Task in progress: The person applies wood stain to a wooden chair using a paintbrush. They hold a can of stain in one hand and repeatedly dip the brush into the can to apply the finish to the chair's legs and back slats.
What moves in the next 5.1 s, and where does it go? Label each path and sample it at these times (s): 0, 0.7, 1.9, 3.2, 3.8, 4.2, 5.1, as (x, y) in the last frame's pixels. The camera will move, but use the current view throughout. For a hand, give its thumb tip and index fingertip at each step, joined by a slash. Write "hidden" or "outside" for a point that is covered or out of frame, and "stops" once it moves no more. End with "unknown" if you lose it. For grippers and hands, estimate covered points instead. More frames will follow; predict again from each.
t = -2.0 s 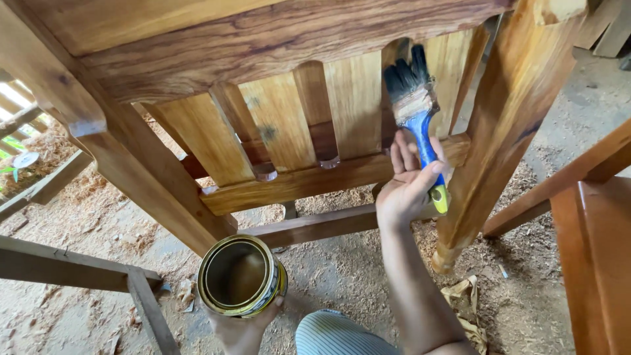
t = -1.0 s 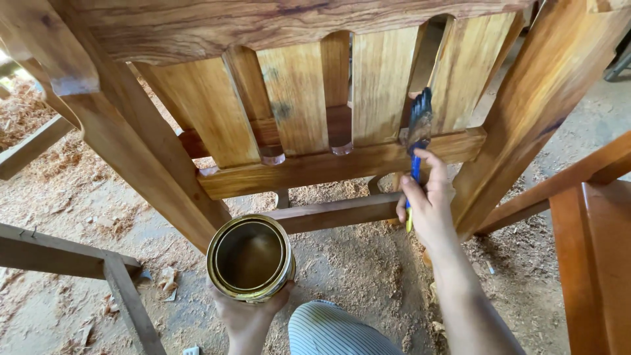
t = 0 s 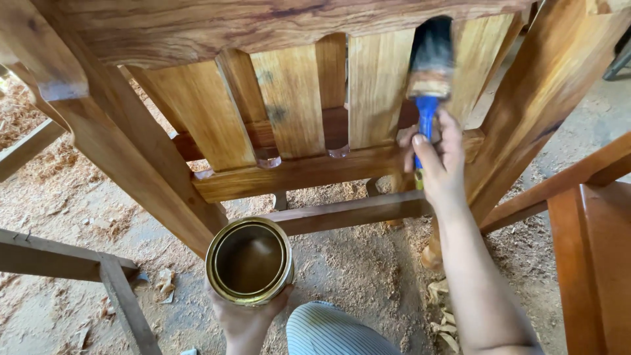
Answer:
blue-handled paintbrush: (427, 103) (428, 94) (343, 118) (244, 229) (230, 231) (235, 233) (321, 169)
open can of wood stain: (249, 263) (247, 262) (257, 252) (243, 253) (247, 253) (247, 250) (205, 254)
left hand: (291, 286)/(225, 259) (287, 288)/(220, 265) (296, 278)/(217, 254) (277, 275)/(202, 255) (277, 271)/(205, 252) (275, 270)/(202, 249) (248, 271)/(168, 262)
right hand: (417, 135)/(431, 102) (413, 119)/(419, 105) (345, 137)/(345, 123) (272, 224)/(270, 221) (257, 234)/(263, 229) (265, 232)/(275, 218) (340, 185)/(323, 173)

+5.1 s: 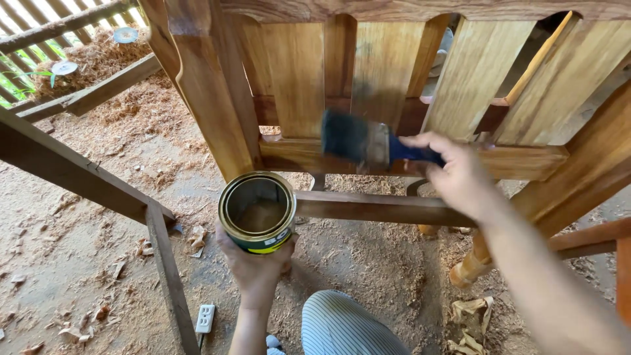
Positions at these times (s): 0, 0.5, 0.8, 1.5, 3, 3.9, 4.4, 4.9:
blue-handled paintbrush: (390, 148) (337, 99) (333, 103) (332, 96) (338, 93) (270, 119) (251, 89) (252, 73)
open can of wood stain: (257, 212) (265, 213) (261, 214) (259, 212) (270, 212) (229, 213) (220, 210) (222, 208)
left hand: (294, 237)/(223, 213) (302, 238)/(228, 214) (300, 239)/(227, 213) (297, 236)/(224, 214) (307, 240)/(239, 211) (273, 233)/(196, 219) (264, 228)/(184, 215) (264, 227)/(186, 213)
right hand: (406, 167)/(392, 151) (339, 129)/(337, 110) (335, 130)/(335, 106) (333, 125)/(332, 105) (340, 126)/(333, 113) (280, 148)/(273, 124) (257, 115)/(254, 95) (255, 99)/(255, 82)

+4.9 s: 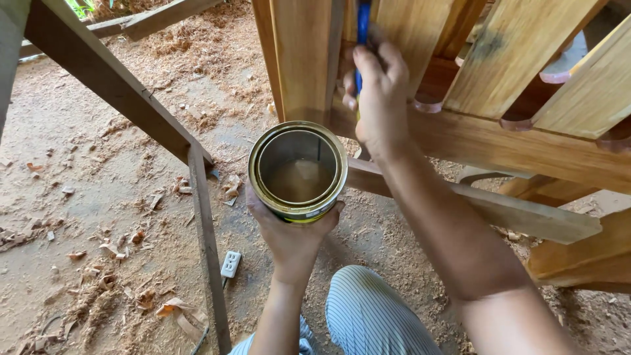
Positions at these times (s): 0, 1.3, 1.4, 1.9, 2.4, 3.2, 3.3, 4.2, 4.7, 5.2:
blue-handled paintbrush: (363, 20) (361, 29) (368, 40) (358, 37) (379, 38) (412, 54) (408, 74) (538, 67) (551, 73) (528, 97)
left hand: (340, 205)/(258, 170) (340, 207)/(257, 170) (340, 207)/(255, 172) (340, 205)/(274, 169) (339, 206)/(257, 173) (344, 210)/(265, 180) (343, 211)/(267, 180) (350, 213)/(269, 180) (350, 215)/(268, 184) (354, 217)/(275, 180)
right hand: (359, 54)/(360, 33) (361, 68)/(366, 39) (365, 72)/(367, 46) (359, 74)/(353, 68) (385, 77)/(375, 52) (419, 94)/(394, 80) (415, 109)/(395, 88) (519, 115)/(508, 91) (546, 117)/(534, 87) (508, 138)/(504, 117)

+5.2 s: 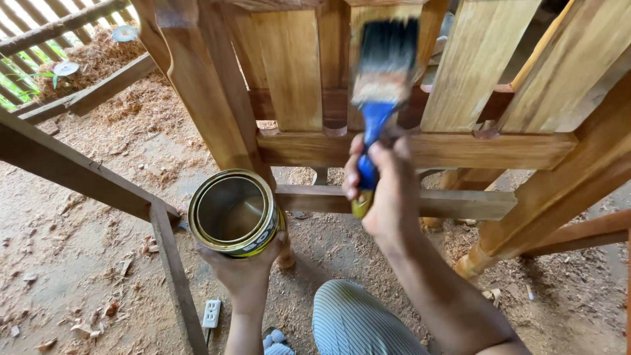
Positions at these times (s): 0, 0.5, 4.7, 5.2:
blue-handled paintbrush: (377, 112) (338, 110) outside (580, 178)
right hand: (372, 146)/(367, 130) (321, 139)/(333, 127) outside (577, 184)/(595, 179)

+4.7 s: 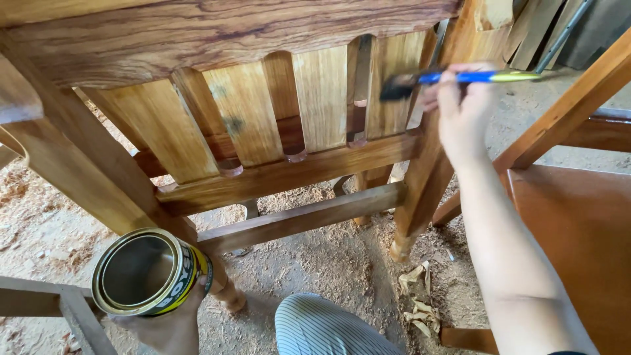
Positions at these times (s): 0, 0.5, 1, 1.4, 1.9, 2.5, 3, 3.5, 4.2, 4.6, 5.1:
blue-handled paintbrush: (449, 78) (423, 155) (366, 84) (337, 109) (341, 148) (354, 93) (311, 118) (281, 99) (279, 122) (264, 116) (289, 128)
open can of wood stain: hidden (152, 277) (146, 283) (145, 283) (149, 282) (142, 287) (142, 285) (132, 291) (134, 284) (134, 284) (150, 275)
right hand: (441, 78)/(447, 76) (422, 160)/(431, 153) (362, 98)/(373, 89) (328, 130)/(339, 120) (338, 158)/(351, 152) (347, 102)/(355, 100) (293, 119)/(304, 123) (261, 102)/(278, 83) (270, 128)/(282, 120) (265, 122)/(273, 108) (300, 164)/(287, 161)

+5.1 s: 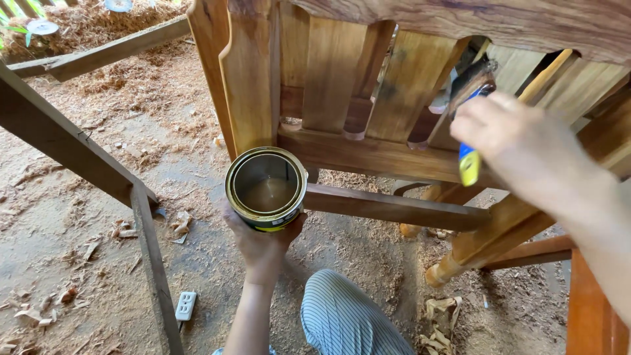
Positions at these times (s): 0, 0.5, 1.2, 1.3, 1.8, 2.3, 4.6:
blue-handled paintbrush: (475, 101) (455, 103) (422, 154) (424, 135) (453, 81) (456, 78) (507, 164)
left hand: (306, 217)/(232, 192) (309, 218)/(241, 188) (311, 217)/(244, 187) (310, 216)/(247, 186) (312, 217)/(247, 188) (311, 217)/(237, 189) unknown
right hand: (465, 138)/(457, 130) (431, 136)/(434, 136) (409, 166)/(408, 169) (404, 154)/(403, 153) (404, 104)/(409, 108) (411, 108)/(412, 112) (521, 174)/(531, 167)

